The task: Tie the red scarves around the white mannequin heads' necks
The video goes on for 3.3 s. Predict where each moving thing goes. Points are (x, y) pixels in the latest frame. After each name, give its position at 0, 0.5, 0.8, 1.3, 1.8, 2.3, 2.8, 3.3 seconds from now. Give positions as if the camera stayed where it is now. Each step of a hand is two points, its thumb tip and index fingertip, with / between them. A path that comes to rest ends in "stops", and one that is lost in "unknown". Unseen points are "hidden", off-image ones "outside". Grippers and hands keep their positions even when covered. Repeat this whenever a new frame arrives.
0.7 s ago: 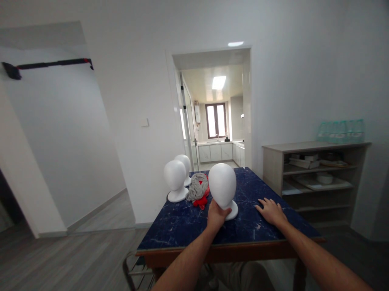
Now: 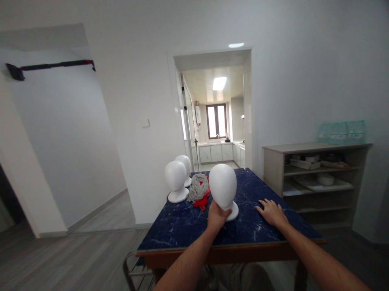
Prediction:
gray scarf: (198, 187) (198, 187) (198, 187) (198, 187) (198, 187) (200, 182) (199, 182) (190, 177)
left hand: (230, 210)/(221, 198) (231, 211)/(221, 198) (231, 211)/(221, 198) (231, 211)/(221, 198) (220, 217)/(212, 199) (204, 195)/(200, 190) (196, 180)/(198, 181) (189, 156)/(190, 158)

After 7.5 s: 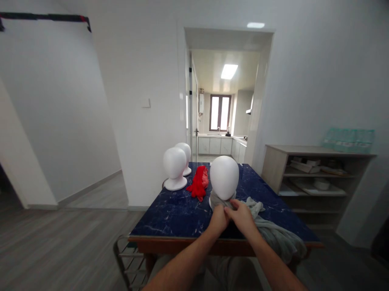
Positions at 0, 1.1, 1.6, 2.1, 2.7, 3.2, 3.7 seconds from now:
gray scarf: (261, 221) (228, 212) (235, 222) (238, 213) (243, 206) (245, 205) (247, 205)
left hand: (232, 212)/(233, 212) (226, 203)/(219, 197) (226, 204)/(219, 195) (228, 204)/(219, 195) (211, 207)/(214, 191) stops
right hand: (226, 208)/(227, 201) (234, 217)/(227, 206) (235, 213)/(234, 216) (253, 221)/(252, 220) (252, 202)/(248, 202) unknown

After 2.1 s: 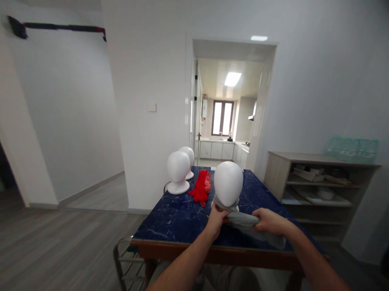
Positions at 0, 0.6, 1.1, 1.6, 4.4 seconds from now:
gray scarf: (242, 220) (247, 213) (249, 212) (250, 212) (249, 177)
left hand: (231, 210)/(222, 200) (214, 213)/(217, 197) (213, 213)/(214, 194) (213, 214)/(215, 195) (199, 199)/(199, 196)
right hand: (257, 228)/(256, 228) (256, 209)/(253, 209) unknown

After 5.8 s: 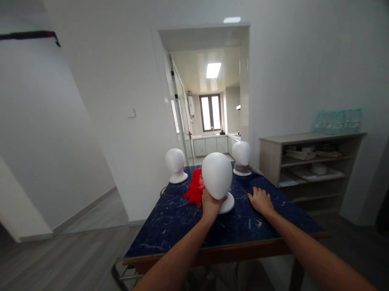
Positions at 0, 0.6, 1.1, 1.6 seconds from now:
red scarf: (194, 189) (194, 189) (196, 185) (180, 175)
left hand: (225, 197)/(212, 183) (206, 211)/(203, 198) (201, 195)/(197, 197) (169, 155)/(173, 158)
right hand: (250, 194)/(254, 191) (249, 194)/(254, 191) (250, 194)/(254, 191) (258, 187)/(259, 187)

